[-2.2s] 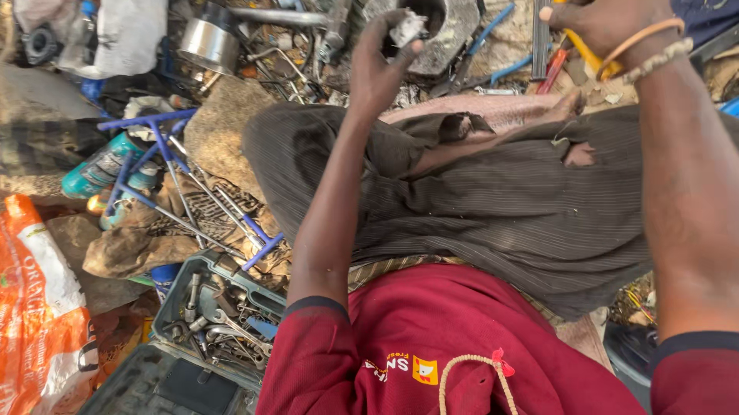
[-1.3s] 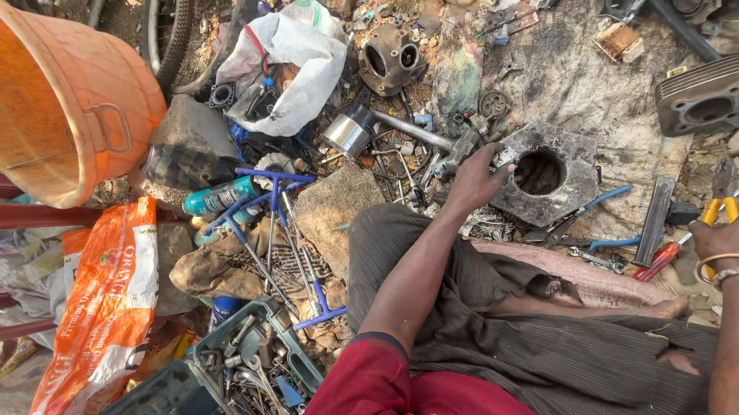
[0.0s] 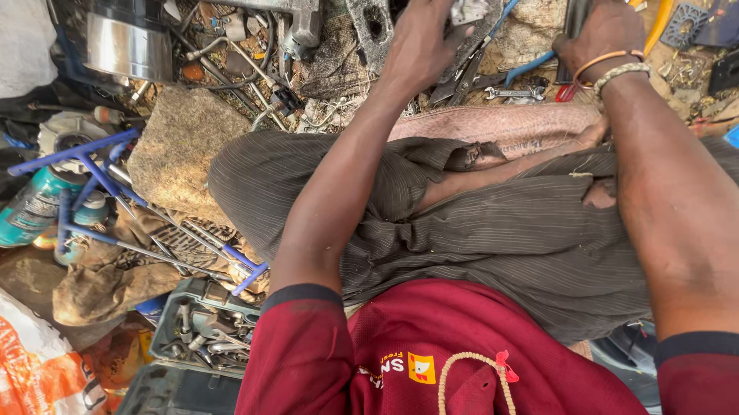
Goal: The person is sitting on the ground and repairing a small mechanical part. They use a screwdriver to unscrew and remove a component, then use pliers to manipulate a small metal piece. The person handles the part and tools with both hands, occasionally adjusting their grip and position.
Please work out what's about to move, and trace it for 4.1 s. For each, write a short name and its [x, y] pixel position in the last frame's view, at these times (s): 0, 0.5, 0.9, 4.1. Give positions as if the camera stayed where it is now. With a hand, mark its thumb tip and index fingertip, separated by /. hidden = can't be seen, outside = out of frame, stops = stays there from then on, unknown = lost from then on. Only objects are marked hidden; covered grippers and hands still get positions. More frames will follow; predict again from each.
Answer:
small silver metal part: [468, 10] [379, 32] hidden hidden
flat dark metal bar: [574, 25] [568, 42] [446, 53] [404, 76]
left hand: [468, 31]/outside [389, 31]/[378, 19] [391, 35]/[379, 28] [379, 43]/[366, 19]
right hand: [559, 41]/[595, 27] [591, 11]/[590, 15] [478, 50]/[482, 43] [420, 71]/[432, 63]

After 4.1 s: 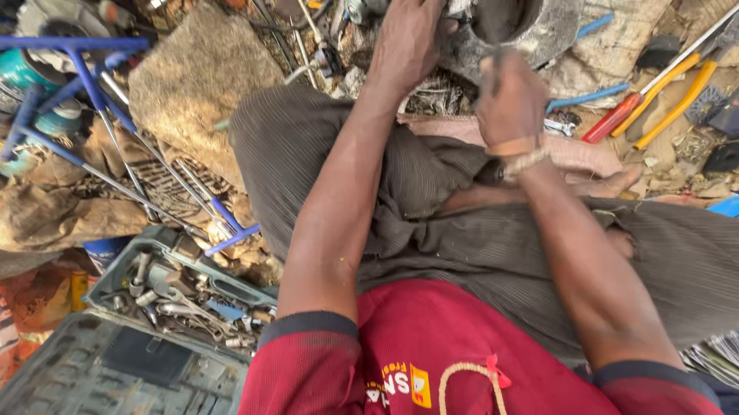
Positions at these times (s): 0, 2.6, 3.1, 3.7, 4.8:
small silver metal part: hidden hidden hidden [418, 149] outside
yellow-handled pliers: [674, 85] [674, 85] [674, 85] outside outside
flat dark metal bar: [497, 52] [531, 37] [582, 30] [627, 24] [627, 24]
left hand: [447, 12]/outside [455, 23]/[443, 4] outside [428, 170]/[403, 143] outside
right hand: [495, 53]/[510, 48] [521, 45]/[529, 28] unknown

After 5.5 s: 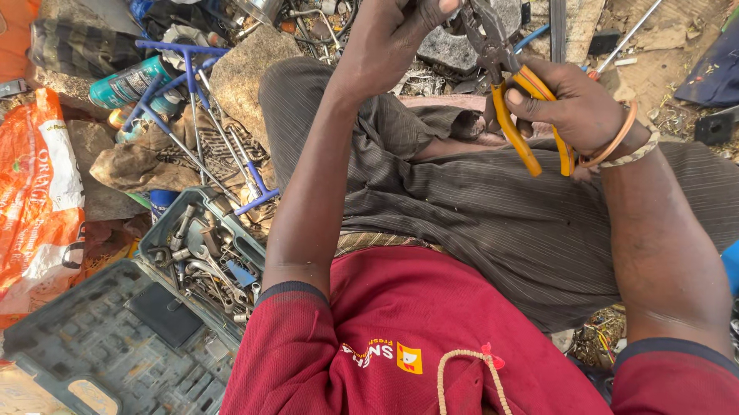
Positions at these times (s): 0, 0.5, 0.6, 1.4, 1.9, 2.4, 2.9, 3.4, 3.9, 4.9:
small silver metal part: hidden hidden hidden hidden [456, 41] [454, 50] [466, 50] [472, 45] [463, 51] outside
yellow-handled pliers: [512, 81] [516, 79] [512, 79] [498, 69] [521, 68] [526, 70] [542, 62] [545, 58] [542, 48] [600, 4]
right hand: [508, 100]/[498, 94] [506, 101]/[493, 81] [504, 108]/[494, 78] [491, 98]/[500, 55] [512, 92]/[523, 47] [527, 87]/[530, 41] [524, 84]/[537, 47] [523, 84]/[539, 39] [515, 77]/[527, 24] [533, 45]/outside

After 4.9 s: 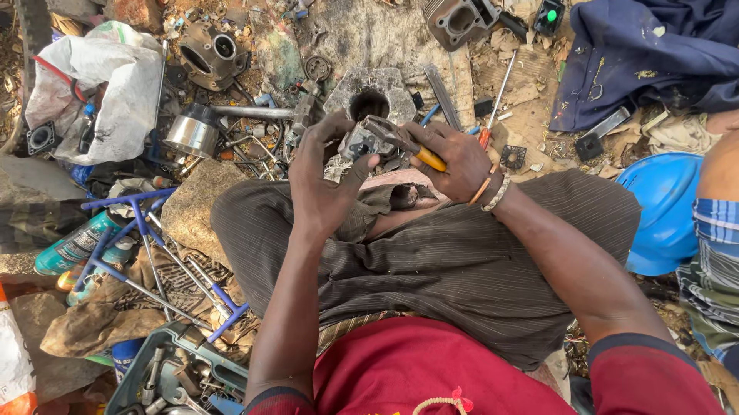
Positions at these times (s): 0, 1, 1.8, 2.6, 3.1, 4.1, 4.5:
small silver metal part: [361, 148] [362, 172] [400, 181] [396, 183] stops
yellow-handled pliers: [418, 151] [412, 174] [444, 160] stops
left hand: [373, 155]/[333, 107] [350, 157]/[362, 146] [393, 177]/[393, 171] [405, 189]/[398, 169] [405, 192]/[396, 171] stops
right hand: [410, 158]/[405, 120] [414, 178]/[408, 143] [410, 176]/[408, 177] [415, 183]/[417, 175] [412, 186]/[417, 178] [415, 183]/[418, 182] [413, 181]/[409, 185]

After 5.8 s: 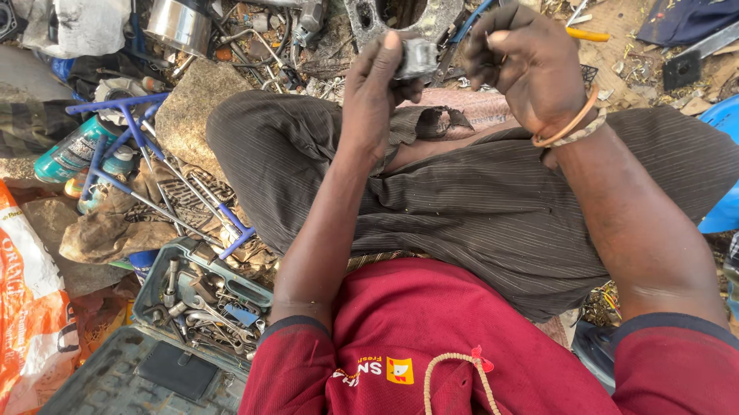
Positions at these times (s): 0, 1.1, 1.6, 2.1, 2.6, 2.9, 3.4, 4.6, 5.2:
small silver metal part: [416, 58] [451, 64] hidden hidden hidden hidden hidden hidden hidden
tiny metal pin: hidden hidden outside [494, 8] [487, 8] [487, 9] [483, 10] hidden hidden
left hand: [388, 50]/[408, 44] [455, 66]/[466, 41] outside [488, 25]/[485, 8] [479, 20]/[478, 13] [483, 21]/[480, 17] [484, 26]/[483, 14] [370, 2]/[374, 1] [402, 9]/[397, 1]
right hand: [495, 40]/[483, 37] [509, 3]/outside outside [505, 9]/outside [493, 22]/[504, 1] [493, 20]/[503, 1] [500, 12]/outside [503, 19]/[509, 20] [502, 96]/[499, 92]

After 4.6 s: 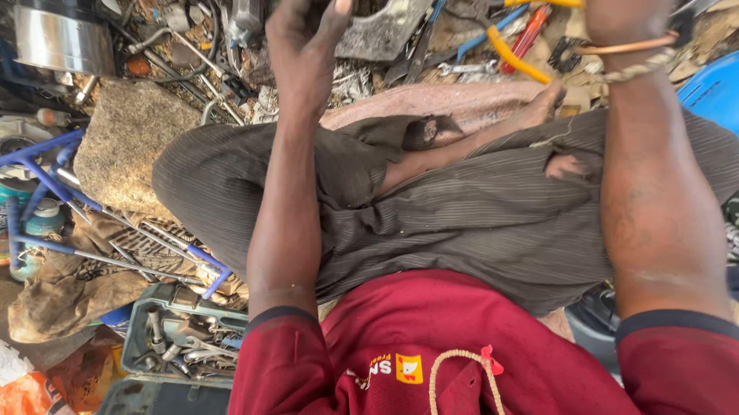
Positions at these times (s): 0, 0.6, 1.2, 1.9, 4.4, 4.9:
orange and white plastic sack: [25, 386] [25, 386] [25, 386] [25, 386] outside outside
left hand: [342, 6]/[345, 2] [375, 0]/outside [293, 131]/[278, 108] [317, 278]/[323, 258] outside [111, 298]/[114, 302]
right hand: outside [490, 76]/[485, 71] [391, 84]/[388, 61] [398, 96]/[397, 68] [417, 34]/[424, 27] [416, 33]/[421, 25]

